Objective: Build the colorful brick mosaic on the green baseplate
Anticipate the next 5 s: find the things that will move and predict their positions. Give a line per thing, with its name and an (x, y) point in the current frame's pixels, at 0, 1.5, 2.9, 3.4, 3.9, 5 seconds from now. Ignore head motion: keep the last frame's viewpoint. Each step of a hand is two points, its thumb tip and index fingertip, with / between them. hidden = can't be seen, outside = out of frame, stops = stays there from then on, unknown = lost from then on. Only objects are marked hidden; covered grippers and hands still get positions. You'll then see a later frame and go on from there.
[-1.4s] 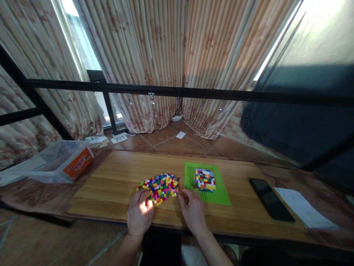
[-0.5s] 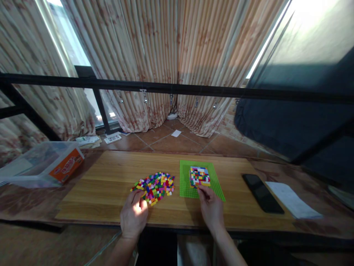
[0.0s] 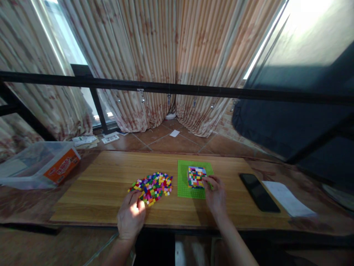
right hand: (204, 180)/(202, 180) (205, 180)/(205, 176) (204, 178)/(203, 177) (204, 189)/(205, 187) (203, 200)/(207, 194) (204, 201)/(208, 194)

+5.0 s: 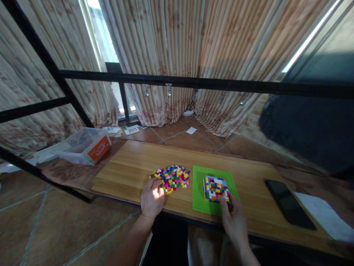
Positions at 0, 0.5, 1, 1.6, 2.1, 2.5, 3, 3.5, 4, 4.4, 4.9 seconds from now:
small red brick: hidden hidden hidden (174, 181) (167, 186) (172, 185) (218, 198) (220, 192) (221, 190) hidden hidden
left hand: (158, 188)/(163, 182) (158, 188)/(162, 182) (158, 189)/(163, 182) (160, 186)/(162, 178) (165, 190)/(167, 187) stops
right hand: (222, 198)/(226, 193) (223, 199)/(227, 192) (178, 177)/(175, 175) (176, 182)/(173, 181) (170, 188)/(165, 186) (175, 189)/(170, 187) (220, 203)/(217, 199) (222, 193)/(220, 193) (222, 192)/(220, 194) (222, 196)/(221, 191) (221, 199)/(220, 191)

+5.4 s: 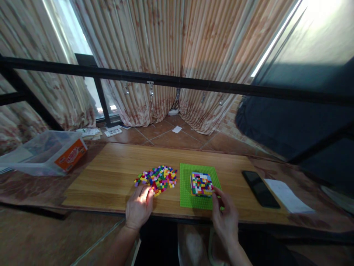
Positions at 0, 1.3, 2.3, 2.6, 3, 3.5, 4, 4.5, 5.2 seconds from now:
right hand: (212, 196)/(211, 189) (161, 193)/(156, 191) (205, 188)/(202, 189) (203, 186)/(201, 187) (204, 185)/(202, 188) (208, 189)/(204, 185) (206, 194)/(202, 187) (160, 194)/(155, 191) (155, 192)/(150, 191)

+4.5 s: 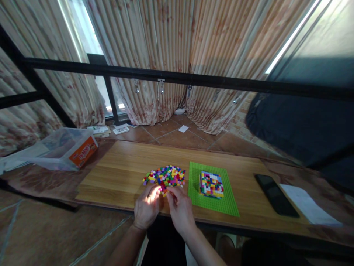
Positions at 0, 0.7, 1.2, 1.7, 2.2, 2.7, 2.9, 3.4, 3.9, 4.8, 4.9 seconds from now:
small magenta brick: (160, 190) (161, 190) (161, 190) (162, 190) (162, 190) (161, 190) (162, 190) (179, 196) (211, 186) stops
right hand: (170, 194)/(165, 191) (164, 191)/(159, 191) (165, 191)/(161, 192) (165, 193)/(161, 193) (166, 193)/(160, 193) (164, 194)/(161, 192) (164, 193)/(161, 193) (182, 199)/(177, 197) (213, 190)/(211, 188) stops

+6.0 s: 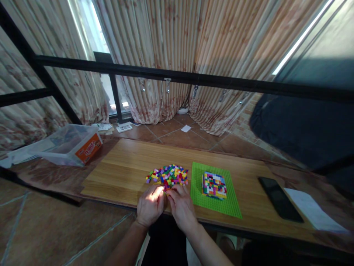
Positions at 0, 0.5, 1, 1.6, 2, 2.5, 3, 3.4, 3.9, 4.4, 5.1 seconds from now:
small yellow brick: hidden hidden (167, 189) (165, 188) (186, 190) (212, 187) (215, 186) hidden hidden hidden hidden
small toy brick: hidden hidden hidden hidden hidden hidden hidden (165, 188) (179, 191) (210, 186) (212, 185)
left hand: (162, 193)/(165, 189) (162, 193)/(165, 189) (165, 196)/(165, 188) (163, 194)/(165, 190) (163, 194)/(165, 190) (164, 194)/(166, 190) (164, 194)/(165, 191) (164, 194)/(166, 188) (181, 195)/(180, 192) (211, 188)/(210, 187) (212, 186)/(213, 185)
right hand: (170, 196)/(165, 196) (174, 196)/(170, 199) (170, 189)/(168, 189) (167, 191)/(163, 191) (189, 193)/(184, 190) (215, 189)/(212, 189) (216, 188)/(213, 188) (216, 190)/(211, 188) (252, 192)/(247, 191) (250, 188)/(246, 185) (251, 189)/(248, 185)

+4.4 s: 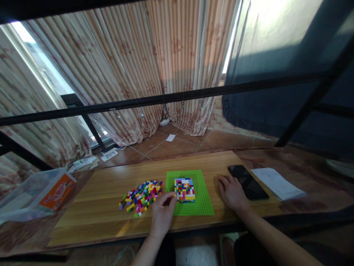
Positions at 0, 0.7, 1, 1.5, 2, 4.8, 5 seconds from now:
left hand: (175, 197)/(177, 195) (178, 194)/(180, 192) (178, 194)/(180, 192) (178, 193)/(179, 193) (179, 196)/(182, 194) (145, 195)/(149, 192) (145, 194)/(149, 190)

